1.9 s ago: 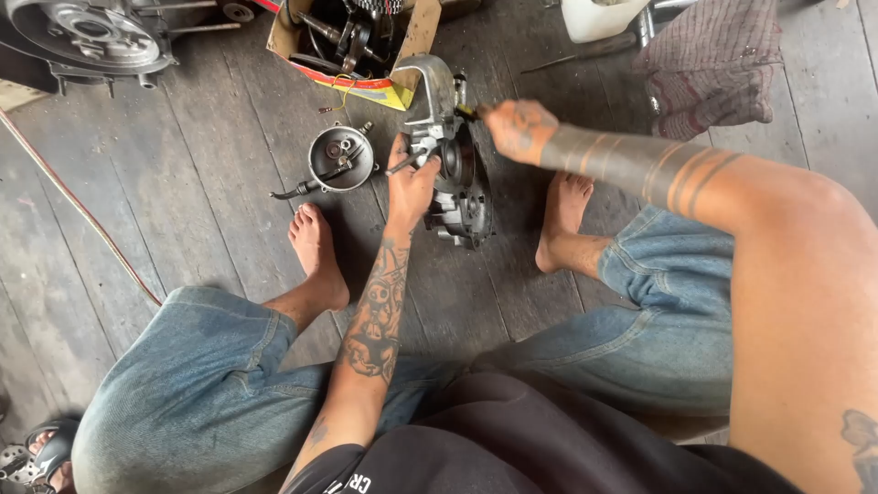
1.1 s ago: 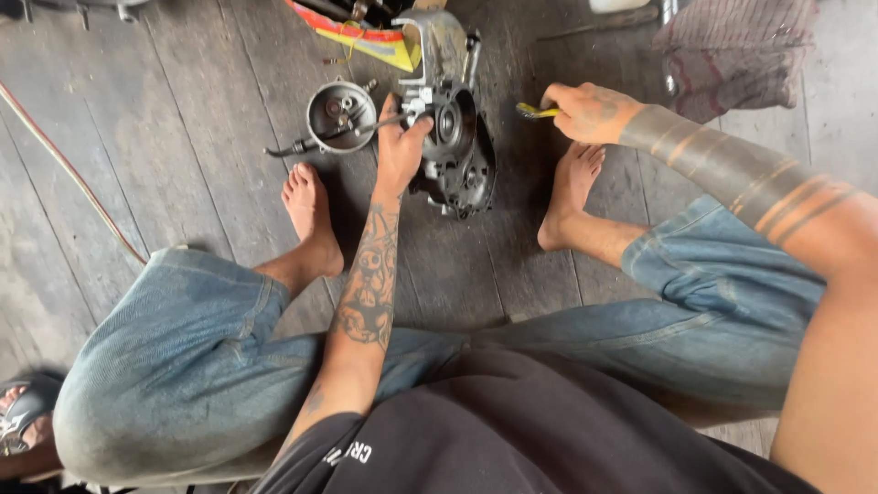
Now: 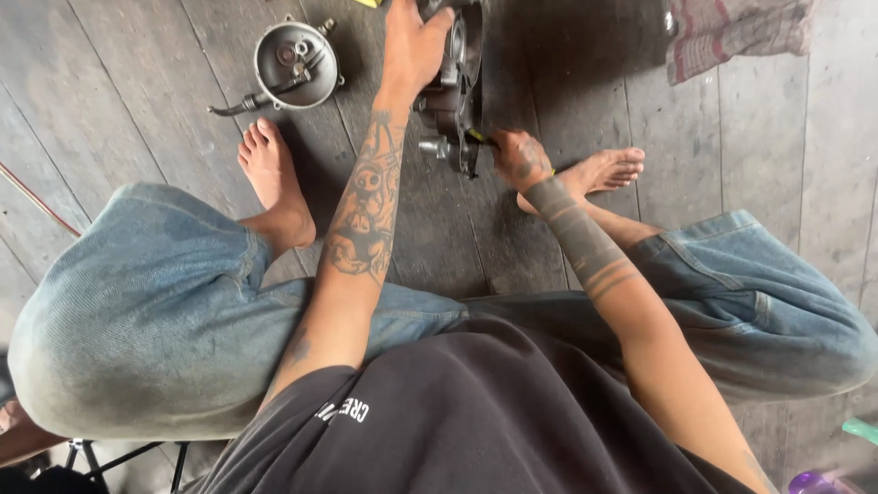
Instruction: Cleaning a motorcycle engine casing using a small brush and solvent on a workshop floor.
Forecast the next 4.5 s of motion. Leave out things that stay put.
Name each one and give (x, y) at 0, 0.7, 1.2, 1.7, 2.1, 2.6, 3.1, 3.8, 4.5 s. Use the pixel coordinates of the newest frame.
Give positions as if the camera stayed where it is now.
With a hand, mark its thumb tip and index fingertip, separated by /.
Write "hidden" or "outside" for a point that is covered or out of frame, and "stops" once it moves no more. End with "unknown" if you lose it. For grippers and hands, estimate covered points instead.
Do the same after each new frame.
grey metal engine casing half: (454, 80) (476, 86) (485, 73) (478, 71) (475, 78) (487, 86) (483, 86) (483, 90) (491, 87)
small yellow-handled brush: (499, 144) (539, 119) (527, 134) (514, 155) (538, 130) (525, 154) (573, 162) (552, 159) (548, 180)
left hand: (445, 14)/outside (482, 57)/(468, 27) (495, 38)/(469, 20) (480, 31)/(455, 18) (485, 31)/(471, 9) (496, 31)/(473, 1) (490, 26)/outside (489, 21)/outside (497, 20)/(469, 1)
right hand: (497, 150)/(492, 144) (526, 114)/(514, 104) (508, 130)/(495, 120) (503, 158)/(495, 150) (532, 135)/(522, 122) (507, 156)/(503, 149) (553, 175)/(553, 165) (530, 156)/(524, 147) (523, 179)/(524, 174)

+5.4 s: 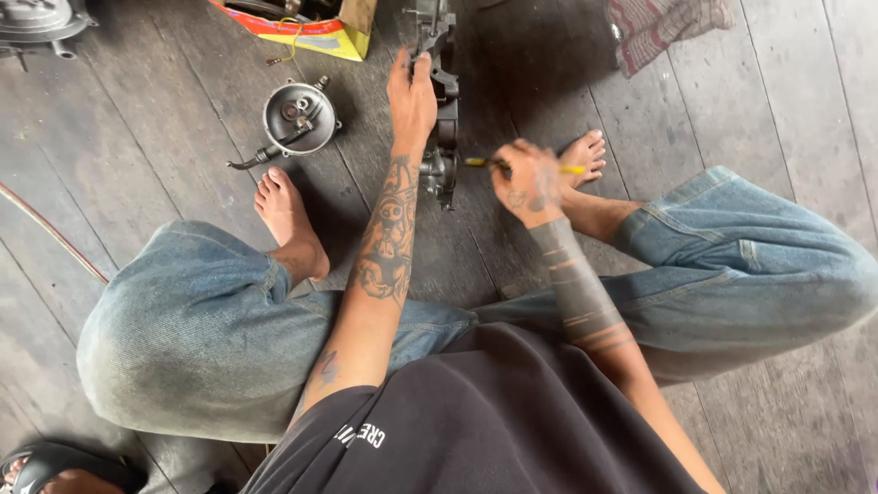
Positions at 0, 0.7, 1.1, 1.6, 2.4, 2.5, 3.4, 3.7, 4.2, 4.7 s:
grey metal engine casing half: (443, 99) (432, 75) (432, 79) (432, 80) (428, 79) (426, 77) (430, 56) stops
small yellow-handled brush: (524, 166) (532, 38) (481, 38) (474, 36) (470, 59) (468, 74) (475, 39) (472, 38) (477, 34) (491, 28)
left hand: (423, 59)/(423, 48) (386, 45)/(410, 47) (380, 50)/(425, 71) (383, 58)/(391, 64) (373, 53)/(367, 66) (380, 50)/(374, 63) (442, 69)/(431, 87) (448, 81)/(428, 73) (441, 78)/(427, 83) (441, 76)/(427, 85)
right hand: (496, 164)/(498, 164) (500, 42)/(499, 40) (448, 53)/(448, 49) (445, 40)/(445, 38) (436, 63)/(442, 66) (435, 81)/(444, 80) (454, 38)/(444, 33) (456, 40)/(446, 27) (454, 31)/(445, 23) (482, 28)/(470, 21)

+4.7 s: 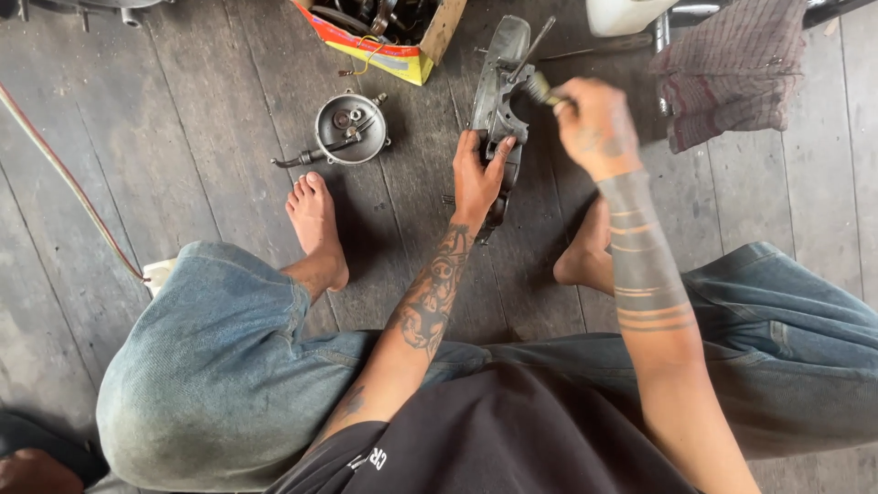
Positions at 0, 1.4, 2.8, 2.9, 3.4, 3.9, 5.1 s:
small yellow-handled brush: (576, 108) (550, 130) (542, 158) (547, 156) (540, 135) (546, 151) (561, 140)
right hand: (566, 107)/(556, 97) (525, 124)/(523, 120) (519, 149)/(507, 135) (524, 147)/(512, 133) (516, 132)/(506, 113) (522, 149)/(516, 124) (533, 136)/(523, 130)

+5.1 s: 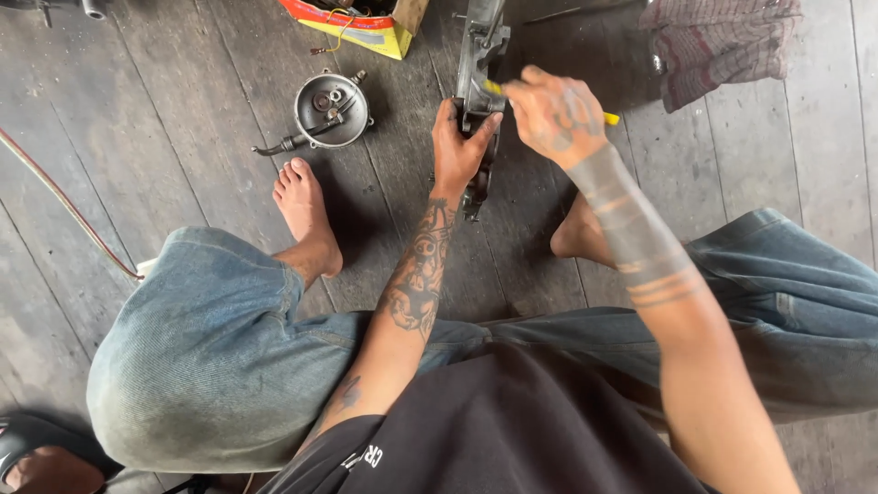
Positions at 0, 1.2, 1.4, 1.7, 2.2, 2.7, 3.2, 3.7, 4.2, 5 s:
small yellow-handled brush: (550, 103) (550, 61) (574, 46) (596, 31) (550, 42) (551, 23) (565, 12) (561, 5) outside (573, 54)
left hand: (497, 118)/(477, 112) (491, 130)/(473, 122) (494, 128)/(442, 92) (496, 134)/(467, 95) (504, 137)/(470, 98) (497, 137)/(469, 90) (496, 135)/(470, 86) (498, 137)/(472, 87) (503, 139)/(485, 84) (498, 130)/(479, 81)
right hand: (521, 101)/(510, 94) (527, 58)/(521, 47) (546, 44)/(541, 33) (563, 40)/(557, 42) (514, 49)/(514, 44) (518, 39)/(517, 26) (526, 22)/(528, 17) (527, 14)/(528, 3) (519, 6)/(518, 3) (536, 58)/(538, 48)

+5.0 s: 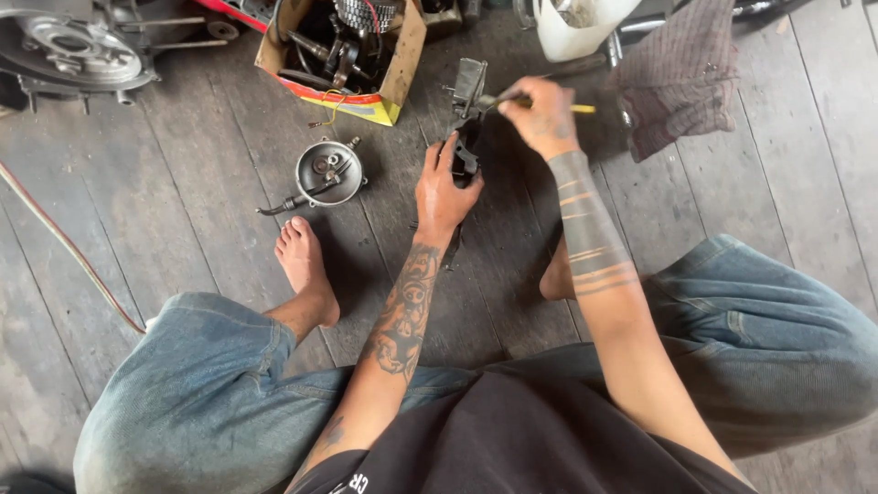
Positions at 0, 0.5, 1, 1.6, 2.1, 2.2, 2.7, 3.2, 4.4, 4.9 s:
small yellow-handled brush: (538, 104) (505, 124) (502, 133) (491, 143) (509, 145) (504, 142) (505, 127) (494, 128) (522, 157) (554, 121)
left hand: (476, 175)/(454, 134) (481, 173)/(424, 124) (487, 170)/(424, 123) (488, 176)/(415, 135) (472, 175)/(395, 143) (476, 179)/(400, 144) (481, 179)/(404, 140) (475, 182)/(407, 140) (477, 179)/(412, 142) (478, 182)/(416, 138)
right hand: (505, 110)/(506, 101) (472, 132)/(472, 124) (469, 140)/(472, 135) (462, 139)/(467, 133) (483, 152)/(484, 144) (477, 139)/(477, 134) (476, 126)/(478, 127) (468, 132)/(469, 128) (492, 165)/(490, 164) (514, 144)/(516, 139)

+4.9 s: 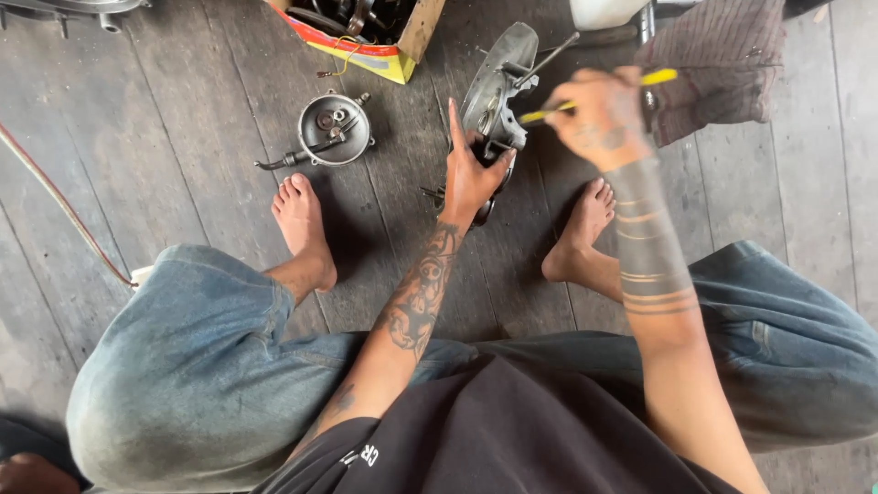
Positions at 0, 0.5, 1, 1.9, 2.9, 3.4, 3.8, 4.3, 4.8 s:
grey metal engine casing half: (495, 121) (488, 121) (477, 126) (475, 132) (472, 131) (474, 133) (476, 131) stops
small yellow-handled brush: (598, 96) (605, 116) (510, 138) (514, 138) (533, 130) (531, 144) (525, 146) (545, 149) (481, 199)
left hand: (508, 155)/(448, 102) (493, 152)/(441, 100) (489, 146)/(451, 109) (466, 141)/(439, 109) (475, 142)/(446, 112) (479, 144)/(450, 114) (484, 139)/(452, 111) (479, 139)/(446, 111) (504, 151)/(443, 119)
right hand: (552, 118)/(555, 112) (572, 123)/(571, 111) (500, 143)/(497, 136) (496, 129)/(500, 120) (507, 127)/(510, 123) (514, 125)/(515, 124) (510, 134)/(509, 125) (541, 152)/(547, 134) (469, 163)/(477, 149)

